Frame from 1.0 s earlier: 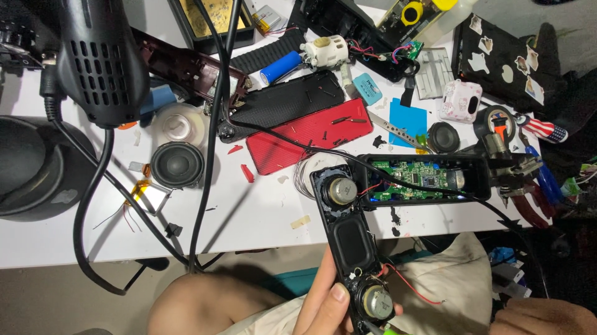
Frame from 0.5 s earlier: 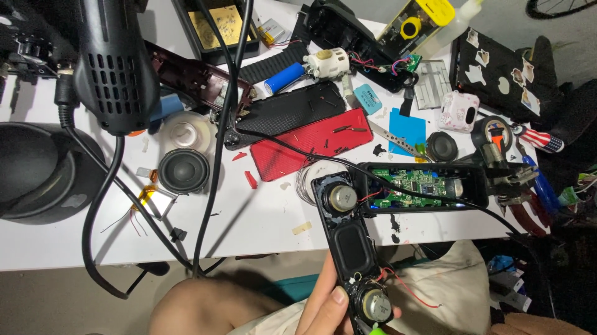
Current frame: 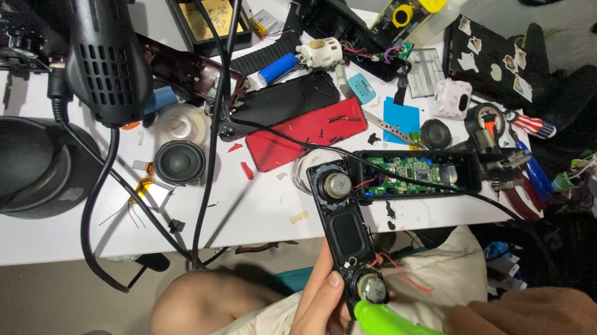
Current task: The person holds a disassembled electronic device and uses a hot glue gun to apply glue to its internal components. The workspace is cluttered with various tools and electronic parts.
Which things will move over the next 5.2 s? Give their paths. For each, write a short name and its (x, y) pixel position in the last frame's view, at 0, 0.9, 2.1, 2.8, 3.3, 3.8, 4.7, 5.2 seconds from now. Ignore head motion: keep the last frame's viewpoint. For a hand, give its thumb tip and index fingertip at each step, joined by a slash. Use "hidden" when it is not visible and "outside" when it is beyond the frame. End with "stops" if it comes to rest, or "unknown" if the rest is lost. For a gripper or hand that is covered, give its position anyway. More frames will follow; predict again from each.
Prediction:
green hot glue gun: (392, 323) (393, 328) (396, 325) (389, 312) (394, 310) (395, 307) (400, 300) (400, 301)
left hand: (338, 274)/(340, 228) (337, 262)/(338, 217) (340, 262)/(342, 217) (340, 263)/(341, 218) (341, 264)/(341, 219) (332, 276)/(343, 223) (338, 278)/(336, 225) (340, 278)/(337, 224)
right hand: (446, 331)/outside outside (439, 326)/(424, 303) outside/(411, 284) outside/(429, 300) outside/(434, 302) (420, 328)/(425, 298) (415, 327)/(444, 307)

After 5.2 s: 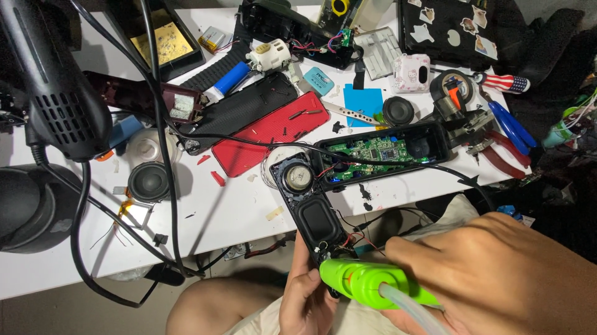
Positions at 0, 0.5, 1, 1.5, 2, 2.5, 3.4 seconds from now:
green hot glue gun: (373, 284) (373, 283) (375, 288) (377, 291) (378, 295) (372, 281) (378, 269)
right hand: (388, 308)/(417, 284) (389, 308)/(417, 281) (395, 318)/(398, 271) (398, 323)/(395, 267) (403, 326)/(393, 268) (388, 306)/(411, 274) (392, 299)/(405, 259)

